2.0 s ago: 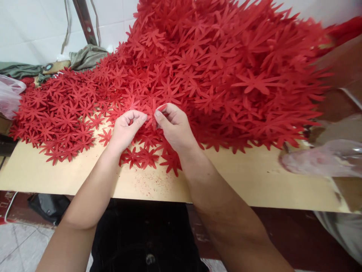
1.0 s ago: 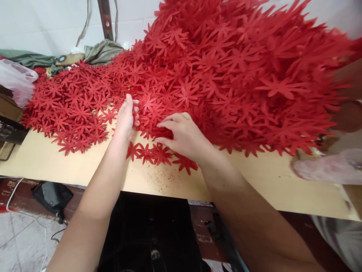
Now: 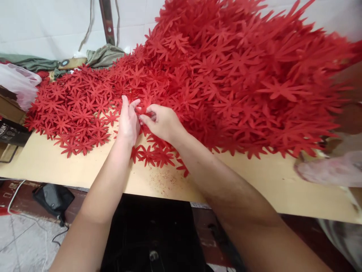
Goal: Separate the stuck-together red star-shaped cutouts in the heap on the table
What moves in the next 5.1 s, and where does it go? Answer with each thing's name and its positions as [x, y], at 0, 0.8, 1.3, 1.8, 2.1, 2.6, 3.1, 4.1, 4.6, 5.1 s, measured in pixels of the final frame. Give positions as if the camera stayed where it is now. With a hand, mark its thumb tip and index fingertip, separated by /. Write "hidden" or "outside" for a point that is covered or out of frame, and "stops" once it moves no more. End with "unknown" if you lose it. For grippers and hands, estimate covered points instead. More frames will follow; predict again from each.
stack of red star cutouts: [147, 156] [147, 156] [173, 116] [170, 108] [154, 106] hidden hidden hidden hidden hidden
stack of red star cutouts: [135, 153] [135, 153] [135, 153] [135, 153] [135, 153] [136, 155] [169, 113] [158, 111] [140, 103] [161, 105]
left hand: [133, 91]/[145, 100] [147, 101]/[148, 103] [180, 120]/[176, 116] [173, 110]/[165, 118] [156, 100]/[152, 110] [130, 95]/[136, 100] [168, 110]/[169, 105] [152, 104]/[148, 115] [147, 101]/[142, 101] [165, 106]/[158, 105]
right hand: [141, 118]/[144, 119] [166, 160]/[159, 157] [178, 112]/[184, 120] [171, 108]/[184, 119] [174, 93]/[177, 89] [142, 156]/[140, 153] [164, 110]/[172, 124] [157, 115]/[165, 121] [180, 79]/[189, 96] [162, 96]/[166, 107]

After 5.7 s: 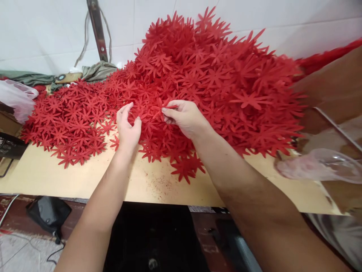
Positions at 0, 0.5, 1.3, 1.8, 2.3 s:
stack of red star cutouts: [107, 127] [107, 127] [107, 127] [107, 127] [106, 118]
left hand: [141, 116]/[136, 104] [155, 116]/[152, 112] [140, 115]/[139, 109] unknown
right hand: [160, 112]/[165, 111] [147, 118]/[154, 116] [161, 105]/[166, 113] [108, 127]/[109, 120] [104, 119]/[104, 121]

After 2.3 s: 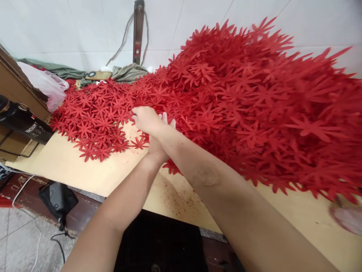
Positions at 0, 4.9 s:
stack of red star cutouts: [131, 118] [204, 126]
left hand: [179, 134]/[178, 121] [200, 129]/[200, 122]
right hand: [130, 118]/[129, 120] [212, 121]/[204, 117]

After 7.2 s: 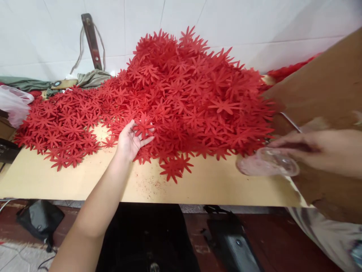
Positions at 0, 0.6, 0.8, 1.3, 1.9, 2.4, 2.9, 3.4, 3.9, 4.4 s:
stack of red star cutouts: [142, 126] [145, 126] [143, 124] [145, 124] [145, 126] [151, 120] [149, 120] [151, 124] [152, 121] [146, 128]
left hand: [134, 120]/[143, 122] [144, 122]/[149, 124] [139, 124]/[139, 124] [140, 123]/[139, 124] [140, 125]/[140, 125] [151, 125]/[149, 126] [153, 127]/[152, 129] [155, 129]/[149, 129] [158, 126]/[154, 126] [153, 126]/[150, 125]
right hand: [267, 162]/[262, 154] [145, 125]/[134, 120] [156, 115]/[154, 109] [140, 130]/[142, 128] [148, 129]/[149, 127] [149, 123]/[152, 133] [152, 127]/[153, 123] [153, 123]/[154, 122] [157, 120]/[158, 129] [168, 112]/[170, 127]

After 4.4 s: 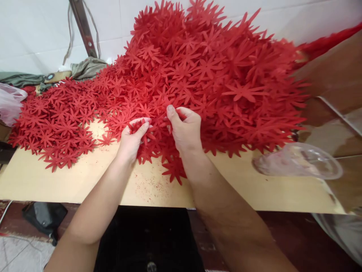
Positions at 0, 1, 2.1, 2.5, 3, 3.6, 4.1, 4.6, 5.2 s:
stack of red star cutouts: [144, 123] [122, 121] [126, 116] [130, 113] [137, 123] [138, 116] [136, 116] [141, 113] [137, 111]
left hand: [152, 121]/[148, 120] [127, 113]/[124, 121] [133, 112]/[131, 116] [127, 109]/[135, 120] [144, 117]/[139, 118] [141, 113]/[143, 116] [146, 117]/[140, 120] [141, 116]/[139, 117] [136, 112]/[142, 120]
right hand: [169, 104]/[172, 121] [162, 101]/[158, 107] [142, 102]/[150, 89] [131, 113]/[135, 115] [156, 101]/[156, 97] [139, 111]/[142, 120] [153, 105]/[155, 95] [150, 107]/[149, 112] [138, 114]/[140, 122]

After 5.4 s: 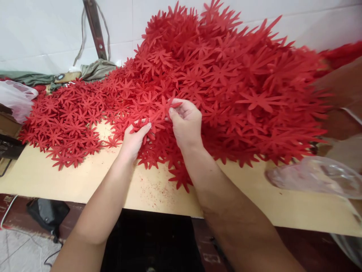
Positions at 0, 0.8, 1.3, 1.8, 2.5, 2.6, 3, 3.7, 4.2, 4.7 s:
stack of red star cutouts: [144, 121] [143, 118] [141, 122] [142, 119] [144, 118] [145, 121] [139, 120] [148, 116] [146, 115] [152, 119]
left hand: [155, 121]/[151, 122] [150, 118]/[146, 121] [149, 120]/[144, 121] [145, 116]/[142, 129] [144, 116]/[146, 121] [148, 120]/[148, 124] [150, 119]/[147, 119] [150, 119]/[144, 118] [148, 117]/[144, 123] [154, 122]/[151, 124]
right hand: [168, 107]/[168, 107] [150, 116]/[148, 111] [164, 109]/[161, 110] [143, 122]/[144, 124] [149, 115]/[151, 122] [159, 109]/[158, 117] [165, 109]/[169, 96] [162, 110]/[158, 108] [161, 110]/[164, 94] [166, 108]/[166, 111]

